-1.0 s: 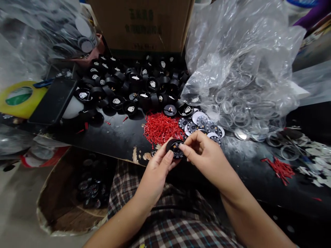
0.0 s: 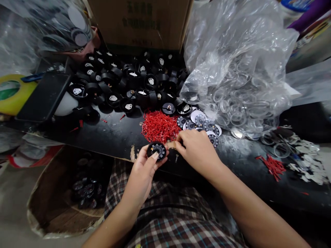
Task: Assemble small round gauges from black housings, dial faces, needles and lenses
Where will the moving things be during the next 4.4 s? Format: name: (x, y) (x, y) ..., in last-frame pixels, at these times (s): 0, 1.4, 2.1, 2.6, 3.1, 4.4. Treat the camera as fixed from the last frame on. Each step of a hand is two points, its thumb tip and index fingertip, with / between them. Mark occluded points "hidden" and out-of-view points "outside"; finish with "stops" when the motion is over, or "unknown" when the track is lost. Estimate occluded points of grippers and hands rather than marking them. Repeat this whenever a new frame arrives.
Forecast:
black round gauge housing: (157, 152) (155, 146) (164, 147) (172, 148) (160, 145) (170, 149)
round printed dial face: (158, 152) (156, 146) (165, 147) (173, 148) (161, 144) (171, 150)
small red needle: hidden (174, 141) (182, 147) (191, 153) (177, 153) (171, 150)
left hand: (158, 152)/(158, 147) (154, 147)/(156, 140) unknown
right hand: (177, 140)/(179, 144) (179, 140)/(178, 141) (194, 142)/(194, 145) (197, 157)/(196, 156) (182, 153)/(181, 157) (179, 154)/(174, 153)

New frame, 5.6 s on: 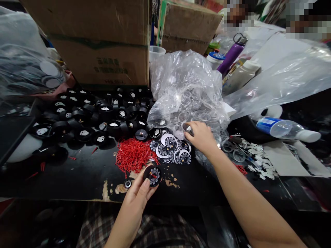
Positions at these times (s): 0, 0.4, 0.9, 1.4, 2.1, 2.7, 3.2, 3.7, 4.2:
black round gauge housing: (153, 176) (149, 171) (150, 175) (147, 182) hidden hidden hidden hidden hidden
black round gauge housing: hidden hidden hidden hidden hidden (114, 183) (128, 183) (136, 183) (137, 179)
round printed dial face: hidden hidden hidden hidden hidden hidden (185, 157) (171, 152) (138, 179)
left hand: (147, 176)/(149, 166) (142, 172)/(147, 165) (144, 173)/(149, 165) (151, 184)/(150, 168) (50, 221)/(37, 204) (114, 200)/(119, 185) (123, 183)/(127, 173) (125, 178)/(140, 172) (134, 179)/(137, 167)
right hand: (185, 131)/(185, 125) (188, 132)/(186, 127) (195, 130)/(192, 121) (148, 165)/(149, 175) (123, 193)/(126, 201) (122, 175)/(128, 186) (180, 162)/(182, 151) (171, 158)/(167, 157) (142, 171)/(143, 173)

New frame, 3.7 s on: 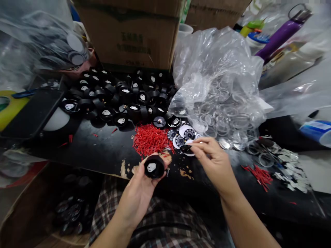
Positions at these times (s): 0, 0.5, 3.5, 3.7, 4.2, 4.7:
round printed dial face: (192, 143) (157, 163) hidden (159, 162) (158, 165) hidden
left hand: (144, 160)/(158, 157) (152, 163)/(155, 152) (156, 169)/(155, 155) (158, 165)/(158, 154) (159, 169)/(158, 160) (158, 177)/(160, 159)
right hand: (192, 148)/(186, 146) (162, 156)/(162, 158) unknown

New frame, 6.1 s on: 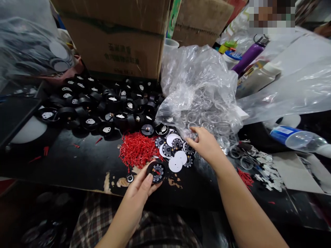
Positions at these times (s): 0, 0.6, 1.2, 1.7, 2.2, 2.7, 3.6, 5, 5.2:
black round gauge housing: (156, 172) (153, 171) (147, 186) hidden hidden hidden hidden hidden hidden
black round gauge housing: (107, 130) (107, 130) (107, 130) (107, 130) (121, 166) (136, 174) (145, 181) (145, 189) (135, 188)
round printed dial face: hidden hidden hidden (172, 168) (172, 168) (172, 168) (176, 166) (145, 191) (136, 189)
clear round lens: (192, 135) (174, 159) hidden hidden hidden hidden hidden hidden hidden
left hand: (150, 172)/(154, 162) (145, 170)/(155, 165) (155, 187)/(155, 168) (91, 168)/(85, 149) (128, 163)/(121, 142) (141, 177)/(136, 156) (136, 172)/(148, 166) (145, 192)/(149, 177) (137, 190)/(140, 176)
right hand: (187, 138)/(188, 129) (180, 156)/(174, 145) (150, 164)/(151, 180) (130, 184)/(131, 194) (130, 183)/(135, 164) (134, 182)/(141, 171) (178, 165)/(177, 162) (154, 185)/(150, 181) (154, 174)/(149, 174)

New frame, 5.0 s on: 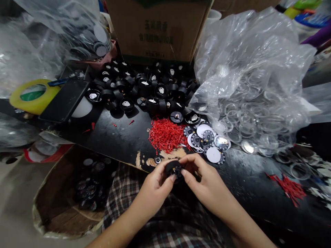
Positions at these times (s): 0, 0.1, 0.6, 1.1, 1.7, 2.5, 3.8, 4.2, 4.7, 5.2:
black round gauge housing: (174, 170) (164, 168) (161, 155) (162, 151) (170, 157) (174, 157) (179, 161) (169, 168) hidden hidden
black round gauge housing: (127, 105) (127, 105) (127, 105) (127, 105) (127, 105) (127, 105) (127, 105) (127, 105) (127, 105) (138, 141)
round printed dial face: (175, 172) (166, 168) (160, 155) (162, 151) (172, 159) hidden (179, 162) hidden hidden hidden
clear round lens: hidden hidden hidden hidden hidden hidden (180, 161) (170, 170) hidden hidden
left hand: (175, 173)/(178, 161) (166, 170)/(168, 158) (161, 155)/(165, 151) (163, 154)/(160, 142) (173, 162)/(172, 155) (170, 162)/(170, 150) (182, 163)/(182, 148) (172, 171)/(173, 156) (123, 113)/(118, 105) (137, 141)/(137, 134)
right hand: (184, 169)/(180, 165) (183, 159)/(177, 158) (177, 156)/(175, 158) (177, 159)/(177, 164) (178, 162)/(180, 171) (181, 158)/(178, 164) (185, 152)/(177, 151) (172, 150)/(174, 165) (160, 166)/(161, 177) (212, 155)/(214, 146)

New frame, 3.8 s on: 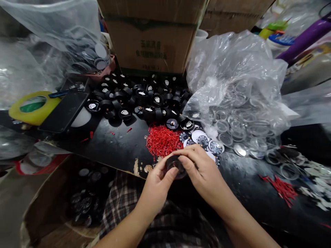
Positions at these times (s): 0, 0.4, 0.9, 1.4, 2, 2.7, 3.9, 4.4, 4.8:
black round gauge housing: (175, 166) (166, 173) hidden hidden hidden hidden hidden hidden hidden
black round gauge housing: (125, 114) (125, 114) (125, 114) (136, 148) (170, 159) (166, 160) (177, 172) (162, 165) (162, 160)
round printed dial face: (208, 159) (208, 159) (208, 159) (209, 158) (197, 154) (181, 162) (178, 173) (162, 165) (163, 160)
clear round lens: (176, 166) (167, 175) hidden hidden hidden hidden hidden hidden hidden
left hand: (179, 168)/(178, 154) (169, 176)/(170, 162) (122, 122)/(117, 114) (135, 149)/(135, 141) (161, 153)/(167, 146) (156, 154)/(167, 147) (180, 173)/(180, 162) (163, 165)/(164, 159) (163, 160)/(163, 153)
right hand: (180, 157)/(174, 157) (168, 155)/(171, 170) (157, 172)/(159, 183) (208, 159)/(209, 151) (204, 150)/(202, 152) (182, 160)/(180, 155) (181, 168)/(185, 167) (180, 148)/(181, 150) (181, 155)/(181, 159)

